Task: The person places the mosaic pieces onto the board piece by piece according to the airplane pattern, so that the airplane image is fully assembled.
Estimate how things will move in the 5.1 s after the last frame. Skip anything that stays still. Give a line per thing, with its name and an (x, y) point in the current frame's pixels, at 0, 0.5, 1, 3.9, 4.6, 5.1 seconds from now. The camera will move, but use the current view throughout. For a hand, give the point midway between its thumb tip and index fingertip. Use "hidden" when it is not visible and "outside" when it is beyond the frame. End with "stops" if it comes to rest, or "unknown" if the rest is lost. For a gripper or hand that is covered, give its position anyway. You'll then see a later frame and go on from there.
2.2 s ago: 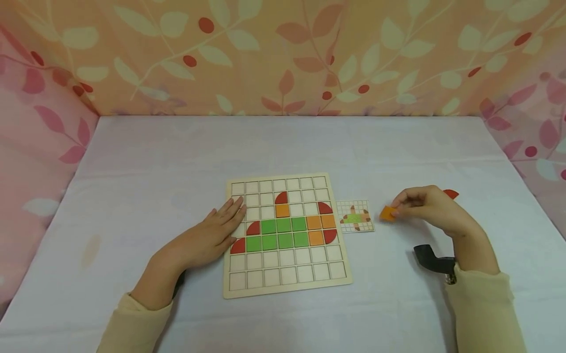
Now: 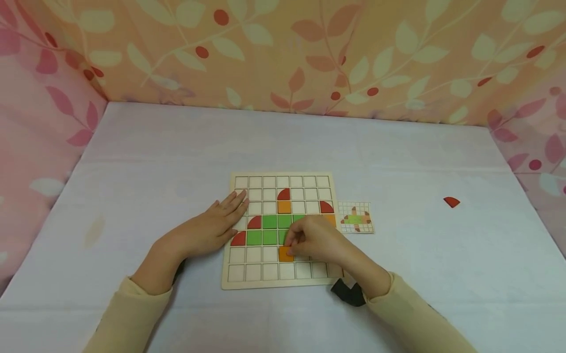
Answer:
red quarter-circle mosaic tile: (451, 201) (451, 201) (451, 201) (438, 204) (418, 204) (401, 205)
right hand: (286, 254) (288, 254) (311, 238) (440, 203) (422, 203) (404, 203)

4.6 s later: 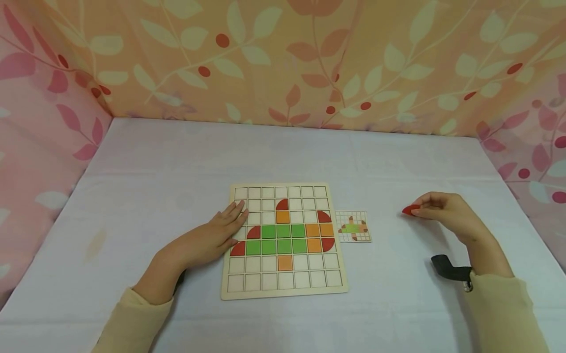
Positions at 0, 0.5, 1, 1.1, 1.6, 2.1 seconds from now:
red quarter-circle mosaic tile: (411, 210) (394, 211) (373, 221) (365, 225) (316, 253) hidden
right hand: (416, 210) (399, 210) (373, 220) (365, 224) (319, 252) unknown

